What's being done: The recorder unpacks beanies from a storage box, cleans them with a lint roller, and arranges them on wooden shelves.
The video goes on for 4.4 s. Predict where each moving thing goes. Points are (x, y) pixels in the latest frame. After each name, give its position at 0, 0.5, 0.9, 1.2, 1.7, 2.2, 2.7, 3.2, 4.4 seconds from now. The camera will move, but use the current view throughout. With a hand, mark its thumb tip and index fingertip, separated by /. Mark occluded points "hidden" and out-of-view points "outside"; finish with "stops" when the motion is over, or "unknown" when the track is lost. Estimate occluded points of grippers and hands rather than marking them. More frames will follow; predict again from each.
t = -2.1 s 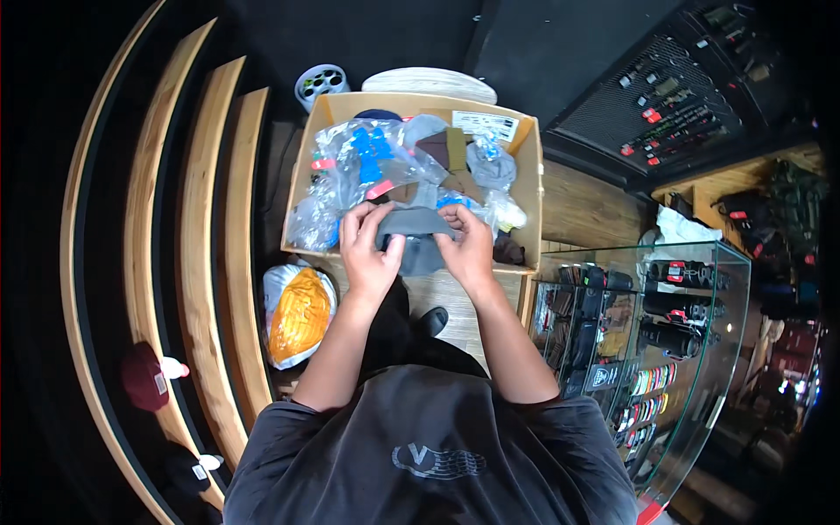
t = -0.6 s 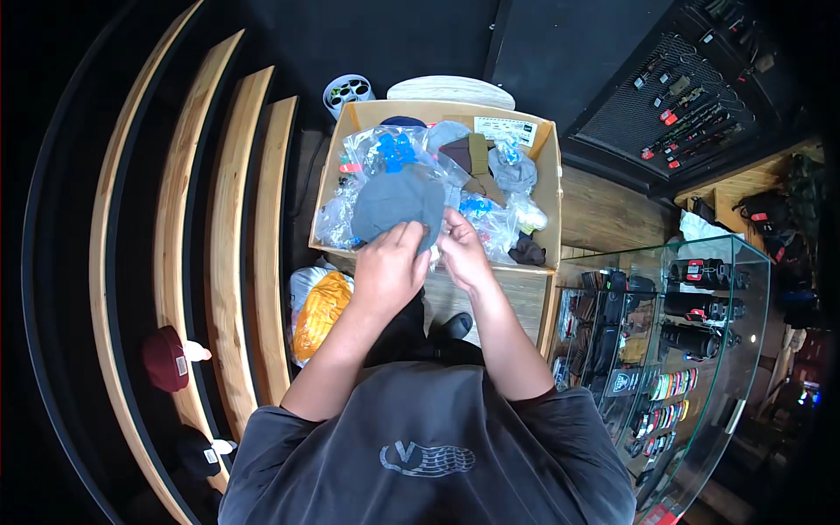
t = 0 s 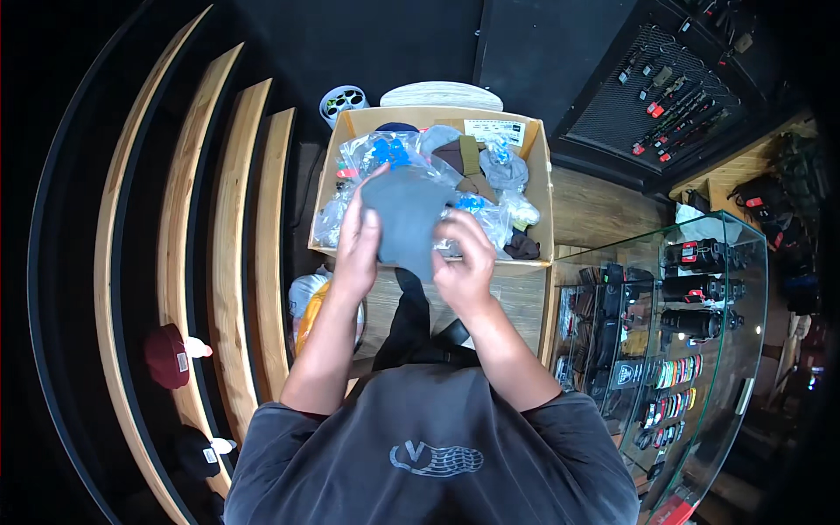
gray knit beanie: (406, 217) (421, 223) (434, 248) (390, 245) (379, 192) (413, 165) (562, 176) (649, 307) (748, 358)
crumpled clear plastic with yellow print: (442, 244) (442, 254) (430, 256) (422, 257) (440, 253) (457, 234) (601, 244) (656, 368) (738, 377)
left hand: (369, 209)/(382, 171) (378, 235)/(400, 171) (408, 261)/(420, 205) (366, 226)/(364, 222) (351, 184)/(349, 177) (381, 150)/(381, 145) (552, 124)/(580, 142) (669, 275)/(675, 300) (756, 354)/(761, 355)
right hand: (430, 243)/(430, 229) (436, 276)/(460, 251) (418, 280)/(442, 231) (420, 259)/(427, 234) (433, 250)/(445, 243) (462, 231)/(464, 219) (623, 289)/(626, 225) (645, 394)/(677, 347) (727, 385)/(743, 376)

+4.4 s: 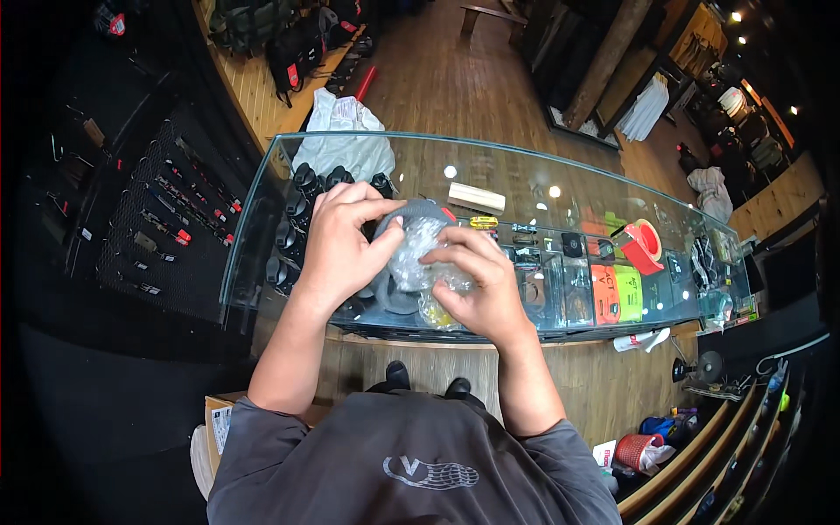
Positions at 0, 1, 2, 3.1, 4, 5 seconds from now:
gray knit beanie: (400, 249) (494, 289) (454, 261) (489, 232) (454, 226) (532, 233)
crumpled clear plastic with yellow print: (430, 265) (533, 336) hidden hidden (465, 237) hidden
left hand: (397, 228)/(402, 205) (501, 331)/(485, 213) (437, 282)/(450, 200) (504, 268)/(480, 165) (427, 218)/(424, 156) (519, 292)/(511, 151)
right hand: (440, 287)/(429, 260) (531, 272)/(545, 242) (463, 292)/(457, 252) (489, 252)/(504, 215) (573, 244)/(538, 221) (531, 242)/(533, 192)

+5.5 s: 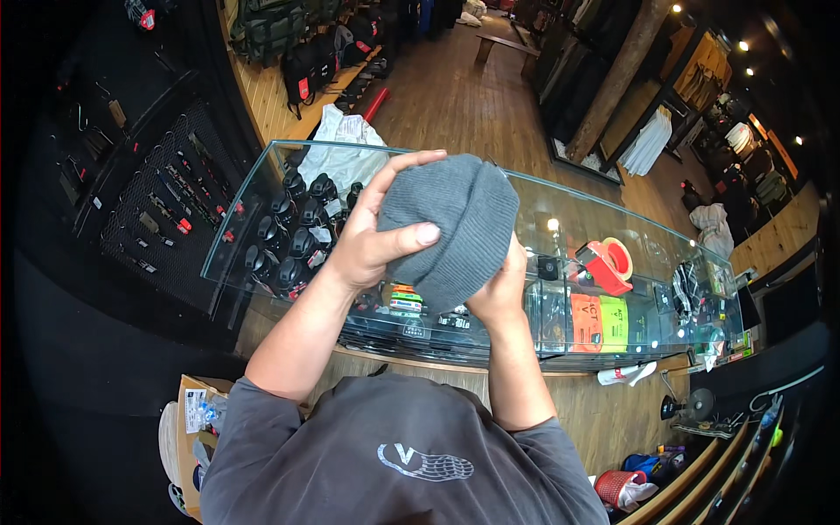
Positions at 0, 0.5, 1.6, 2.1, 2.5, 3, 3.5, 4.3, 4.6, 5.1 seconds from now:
gray knit beanie: (449, 228) (413, 213) (442, 233) (421, 226) (379, 213) (267, 316) outside hidden hidden hidden
left hand: (432, 233)/(437, 156) (391, 185)/(407, 147) (457, 235)/(466, 166) (436, 234)/(449, 180) (373, 258)/(397, 133) (293, 354)/(230, 247) unknown
right hand: (436, 250)/(464, 209) (444, 269)/(497, 177) (460, 224)/(448, 204) (436, 208)/(436, 187) (404, 188)/(382, 169) (291, 288)/(273, 269) (237, 517)/(198, 501) unknown

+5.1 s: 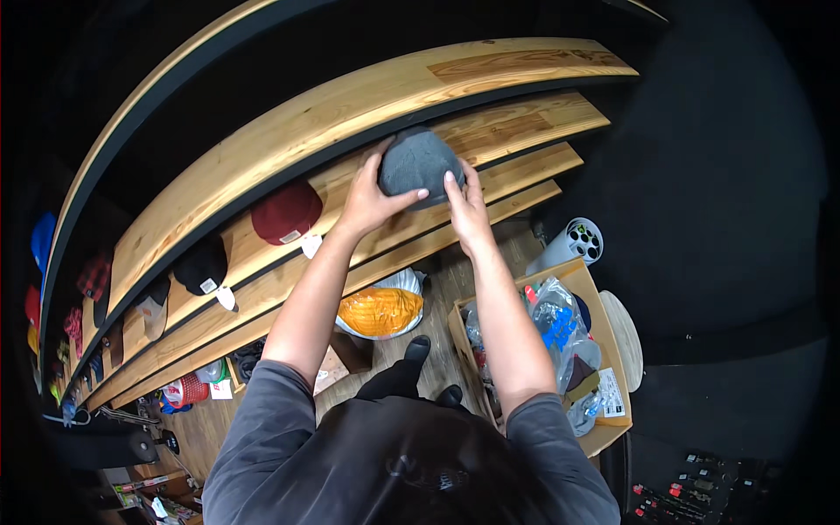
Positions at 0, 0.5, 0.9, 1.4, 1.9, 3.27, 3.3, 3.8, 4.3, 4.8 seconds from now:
gray knit beanie: (420, 168) (417, 152) (424, 150) stops
large clear bag with blue print: (560, 325) (560, 325) (560, 325) (560, 325) (560, 325) (557, 440) (557, 442) (570, 401) stops
crumpled clear plastic with blue print: (538, 416) (538, 416) (538, 416) (538, 416) (538, 416) (546, 377) (546, 373) (532, 408) (535, 454) (498, 408)
left hand: (424, 194)/(393, 142) (413, 157)/(391, 142) (413, 157)/(390, 146) (452, 192)/(445, 162) (486, 340)/(516, 326) (574, 356)/(575, 360) (575, 353)/(576, 357) (542, 390)/(555, 387) (540, 387)/(546, 373) (541, 364)/(547, 354)
right hand: (448, 173)/(456, 159) (427, 160)/(450, 138) (428, 169)/(455, 145) (501, 280)/(524, 267) (543, 373)/(551, 367) (584, 456)/(605, 456) (584, 454)/(606, 456) (537, 397)/(563, 397) (539, 443)/(563, 443) (501, 403)/(529, 403)

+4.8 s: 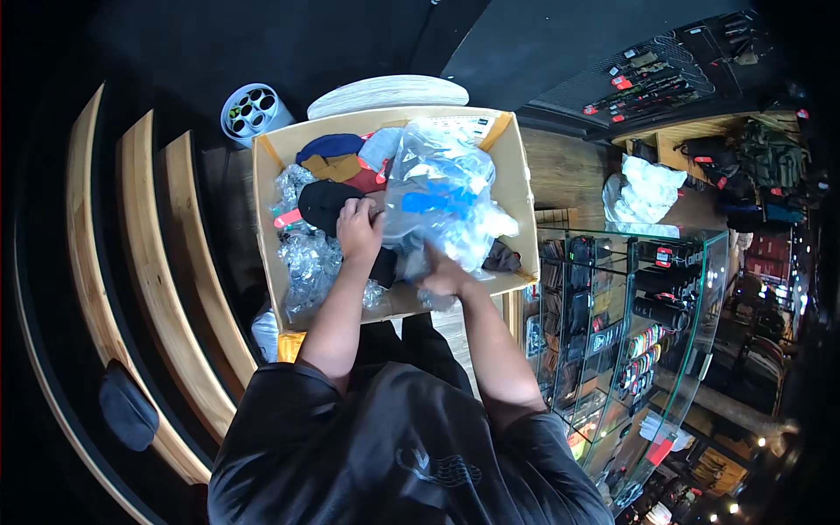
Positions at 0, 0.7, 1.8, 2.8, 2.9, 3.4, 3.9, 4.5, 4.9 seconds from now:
crumpled clear plastic with blue print: (425, 268) (440, 244) hidden hidden hidden hidden hidden hidden hidden
green beanie with brown cuff: (375, 205) (395, 234) (570, 335) (592, 400) (594, 405) (543, 455) outside outside outside
left hand: (381, 217)/(371, 207) (392, 235)/(381, 230) (593, 382)/(590, 303) (602, 479)/(624, 386) (598, 485)/(625, 399) outside/(535, 490) outside outside outside
right hand: (417, 284)/(427, 238) (458, 271)/(455, 228) (571, 302)/(554, 275) (542, 401)/(600, 357) (544, 399)/(599, 356) (524, 418)/(570, 413) (534, 500)/(578, 507) outside outside

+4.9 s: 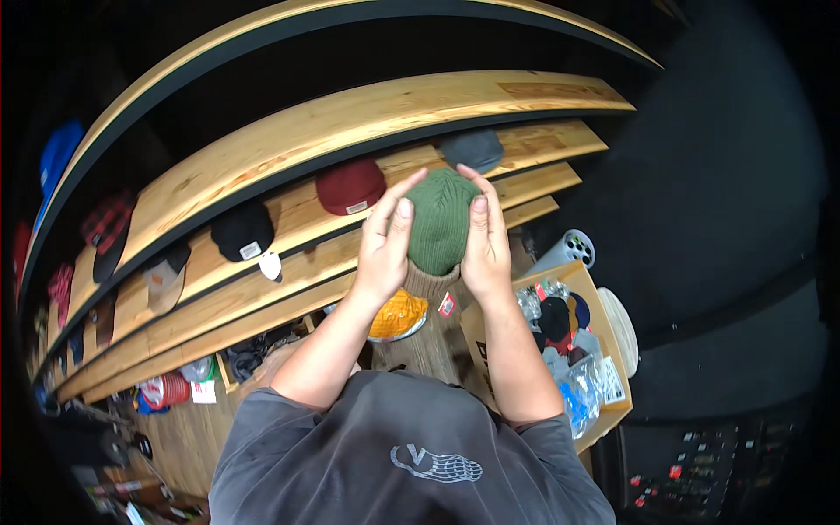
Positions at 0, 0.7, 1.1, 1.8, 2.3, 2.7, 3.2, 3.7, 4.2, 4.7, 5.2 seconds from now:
green beanie with brown cuff: (437, 226) (310, 200) (217, 138) (197, 157) (204, 149) stops
black beanie: hidden hidden hidden hidden (531, 349) (531, 349) (521, 353) (588, 330) (541, 311) (512, 326) (513, 337)
left hand: (406, 200)/(422, 175) (240, 179)/(267, 166) (188, 135)/(181, 120) (190, 173)/(168, 143) (341, 212)/(334, 175) (506, 350)/(516, 330) (507, 345)/(516, 332) (563, 346)/(572, 325) (538, 295)/(545, 283) (506, 321)/(515, 303) (496, 324)/(508, 315)
right hand: (483, 197)/(465, 169) (318, 223)/(325, 137) (217, 129)/(239, 82) (197, 164)/(218, 107) (377, 225)/(397, 175) (511, 355)/(520, 349) (515, 370)/(530, 359) (573, 338)/(580, 337) (540, 342)/(559, 334) (518, 326)/(527, 320) (518, 349)/(523, 345)

